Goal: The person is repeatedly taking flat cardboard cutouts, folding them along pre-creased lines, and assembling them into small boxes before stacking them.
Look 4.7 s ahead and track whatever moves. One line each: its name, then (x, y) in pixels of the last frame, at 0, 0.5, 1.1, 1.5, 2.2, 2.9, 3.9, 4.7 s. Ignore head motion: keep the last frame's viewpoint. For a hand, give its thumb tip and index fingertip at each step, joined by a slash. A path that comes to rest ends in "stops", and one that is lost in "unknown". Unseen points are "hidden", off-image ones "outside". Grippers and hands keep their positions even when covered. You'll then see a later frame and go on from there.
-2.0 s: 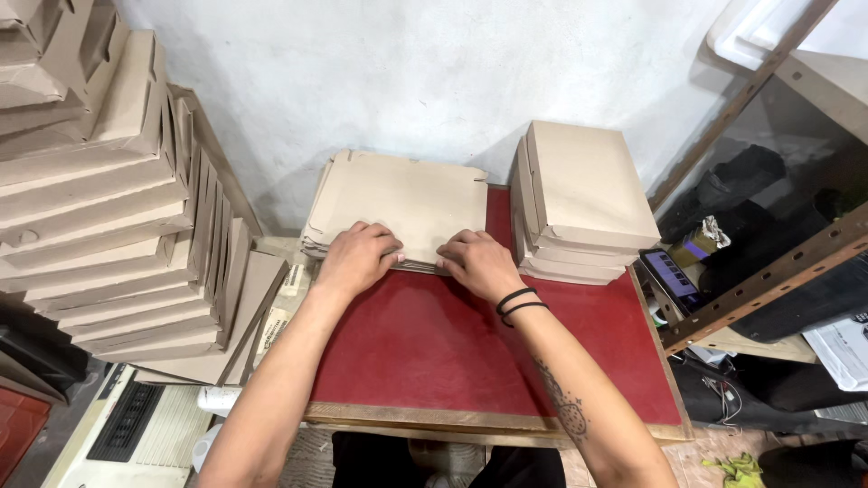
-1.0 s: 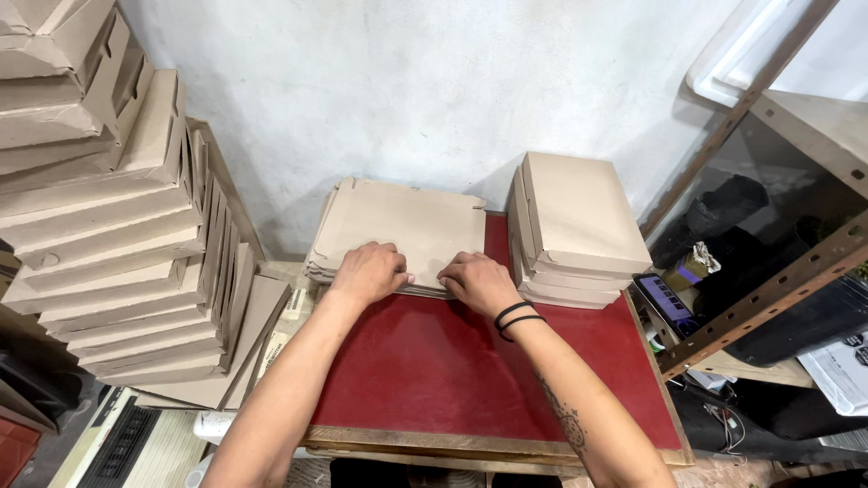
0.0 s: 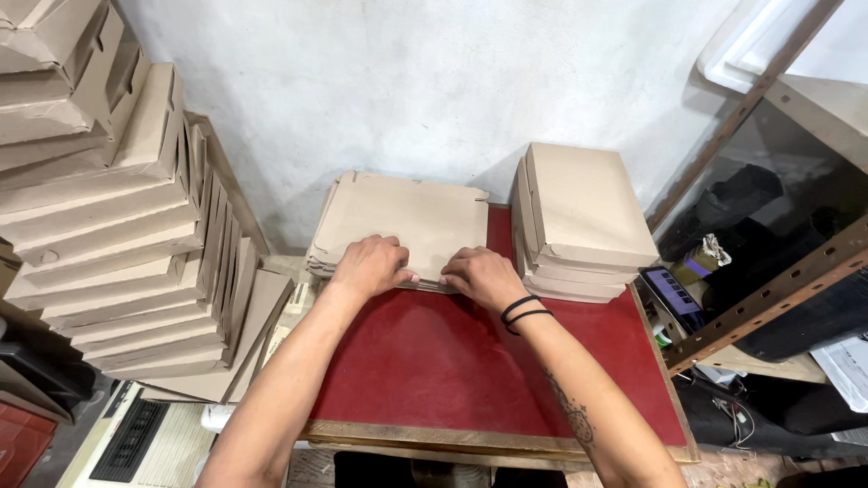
brown cardboard box blank: hidden hidden hidden hidden (458, 283) (443, 295) (503, 386) (549, 416)
brown cardboard box blank: (403, 226) (403, 226) (403, 226) (399, 225) (391, 235) (388, 241) (402, 238) (402, 238)
left hand: (412, 275)/(402, 267) (411, 273)/(402, 268) (420, 285)/(424, 258) (413, 275)/(411, 275) (407, 273)/(414, 272) (409, 285)/(415, 280) (413, 362)/(391, 327) (474, 366)/(468, 333)
right hand: (445, 278)/(443, 275) (448, 276)/(447, 275) (462, 283)/(454, 267) (464, 282)/(462, 278) (474, 270)/(470, 253) (482, 278)/(477, 254) (576, 359)/(583, 322) (517, 346)/(509, 325)

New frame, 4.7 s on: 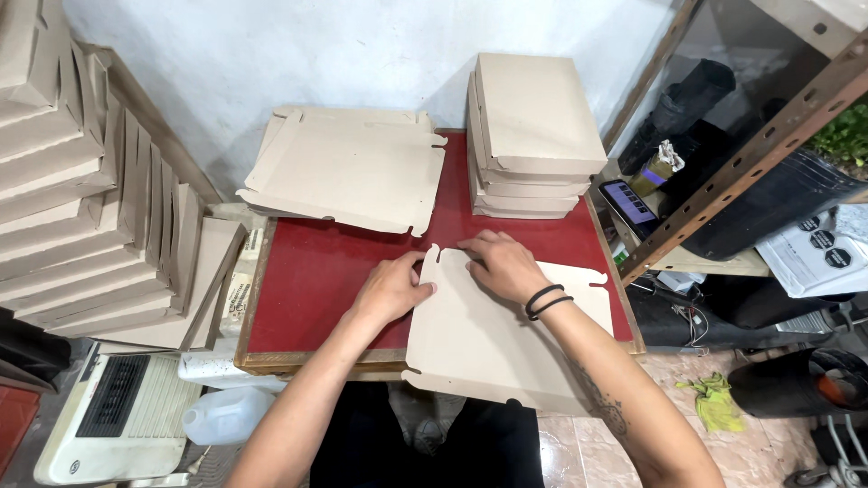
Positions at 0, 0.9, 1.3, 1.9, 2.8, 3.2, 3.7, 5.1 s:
brown cardboard box blank: (505, 329) (499, 333) (497, 339) (498, 334) (490, 360) (492, 363) (471, 354) (481, 326)
left hand: (428, 289)/(423, 259) (425, 259)/(432, 258) (432, 260)/(437, 257) (403, 269)/(390, 254) (424, 269)/(425, 250) (431, 262)/(437, 256) (419, 266)/(420, 252) (398, 270)/(405, 260)
right hand: (471, 266)/(464, 247) (463, 267)/(454, 265) (457, 265)/(449, 260) (518, 250)/(514, 231) (464, 263)/(451, 255) (465, 266)/(449, 263) (473, 256)/(464, 246) (444, 265)/(433, 263)

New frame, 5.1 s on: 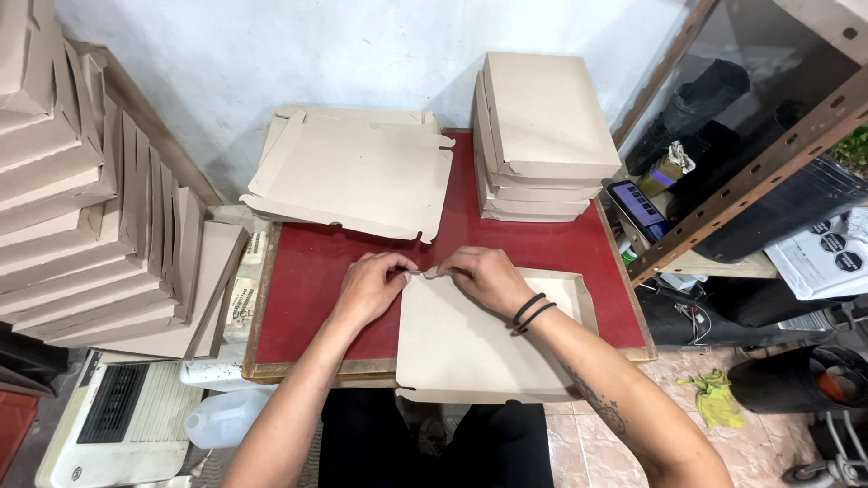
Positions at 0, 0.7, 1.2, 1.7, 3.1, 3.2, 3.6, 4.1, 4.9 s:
brown cardboard box blank: (491, 335) (496, 338) (484, 346) (477, 354) (468, 375) (469, 376) (467, 384) (449, 348) (495, 307)
left hand: (406, 278)/(413, 267) (426, 266)/(436, 258) (393, 269)/(394, 256) (401, 286)/(395, 251) (422, 272)/(427, 266) (425, 272)/(431, 266) (425, 267)/(435, 260) (399, 277)/(395, 265) (364, 231)/(373, 239)
right hand: (453, 272)/(442, 271) (452, 271)/(441, 268) (482, 264)/(480, 243) (503, 276)/(515, 254) (448, 275)/(441, 273) (447, 276)/(440, 272) (446, 273)/(440, 264) (493, 252)/(495, 246) (552, 249)/(555, 239)

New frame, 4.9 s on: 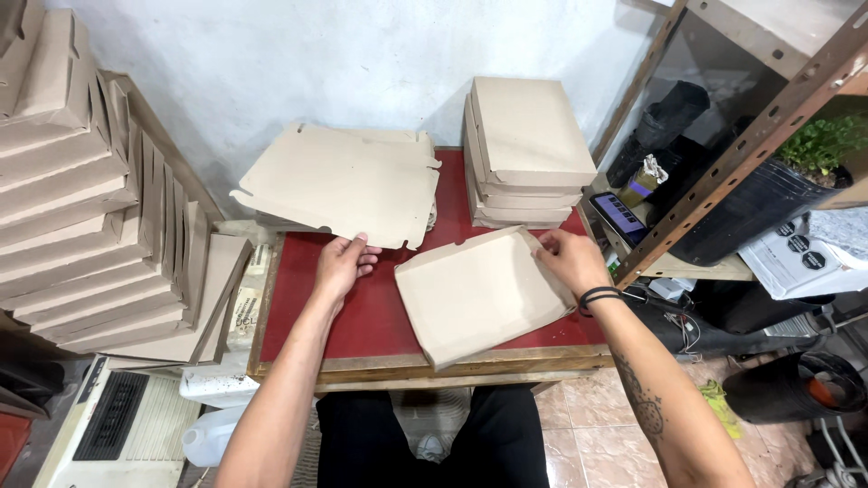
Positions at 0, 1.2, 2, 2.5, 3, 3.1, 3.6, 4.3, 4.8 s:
brown cardboard box blank: (483, 294) (517, 235) stops
brown cardboard box blank: (339, 186) (427, 255) (459, 306) (460, 310) stops
left hand: (363, 237)/(371, 244) (318, 236)/(318, 229) (381, 262)/(384, 251) (388, 261)/(394, 249) (384, 253)/(400, 250) (385, 254)/(400, 250) (396, 257)/(404, 256) (352, 247)/(367, 255) (380, 263)/(378, 243)
right hand: (538, 252)/(541, 244) (507, 244)/(501, 239) (452, 250)/(445, 227) (420, 250)/(404, 243) (418, 254)/(404, 251) (417, 254)/(404, 251) (416, 258)/(404, 254) (470, 224)/(458, 209) (473, 233)/(461, 214)

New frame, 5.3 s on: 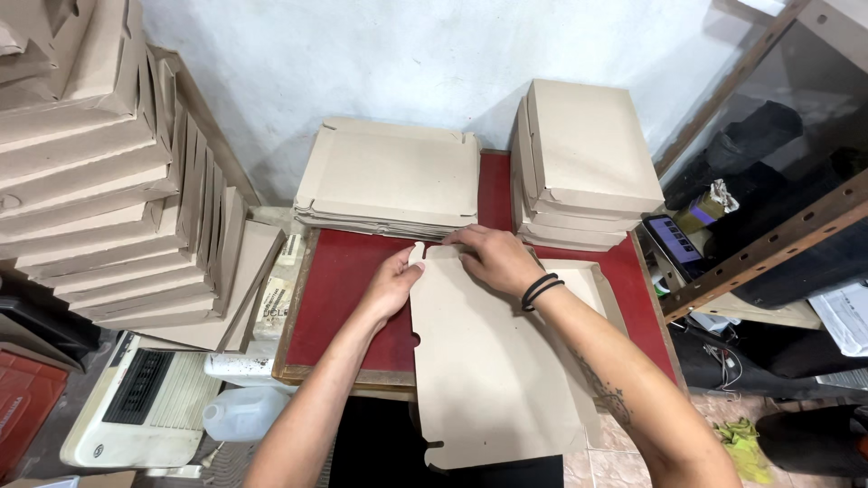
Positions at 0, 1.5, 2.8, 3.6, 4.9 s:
brown cardboard box blank: (496, 355) (499, 364) (476, 332) (487, 334) (501, 312)
left hand: (426, 265)/(431, 246) (440, 256)/(442, 253) (398, 267)/(404, 253) (414, 269)/(424, 258) (366, 246)/(396, 252)
right hand: (464, 255)/(448, 241) (469, 263)/(448, 258) (470, 276)/(454, 248) (442, 273)/(430, 269) (523, 223)/(516, 211)

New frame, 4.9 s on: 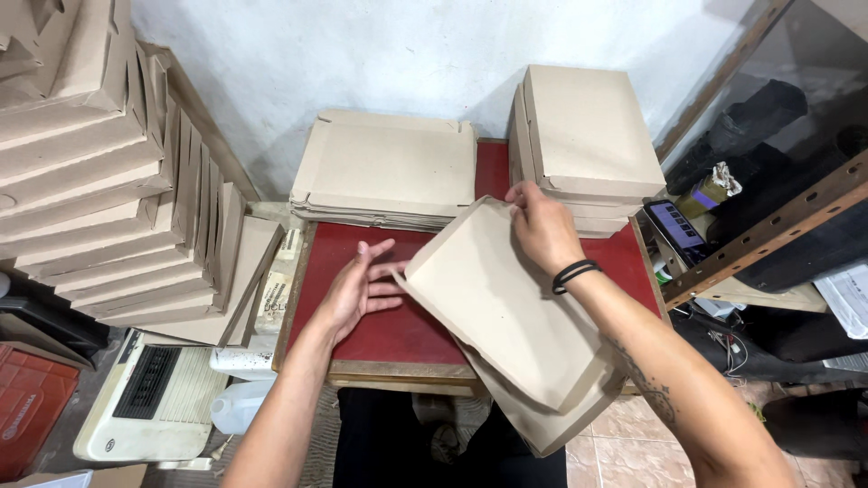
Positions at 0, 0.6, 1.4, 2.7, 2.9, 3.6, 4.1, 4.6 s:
brown cardboard box blank: (499, 301) (474, 318) (474, 339) (476, 342) (474, 341) (460, 329) (488, 277) (552, 197)
left hand: (360, 239)/(392, 243) (394, 236)/(401, 229) (414, 247)/(427, 235) (421, 250)/(433, 246) (418, 250)/(427, 242) (392, 245)/(403, 237) (394, 197)/(398, 181) (497, 472)/(479, 408)
right hand: (519, 211)/(512, 199) (531, 260)/(528, 247) (449, 244)/(439, 235) (443, 246)/(437, 243) (441, 244)/(435, 242) (477, 240)/(471, 225) (549, 196)/(547, 167) (655, 197)/(684, 178)

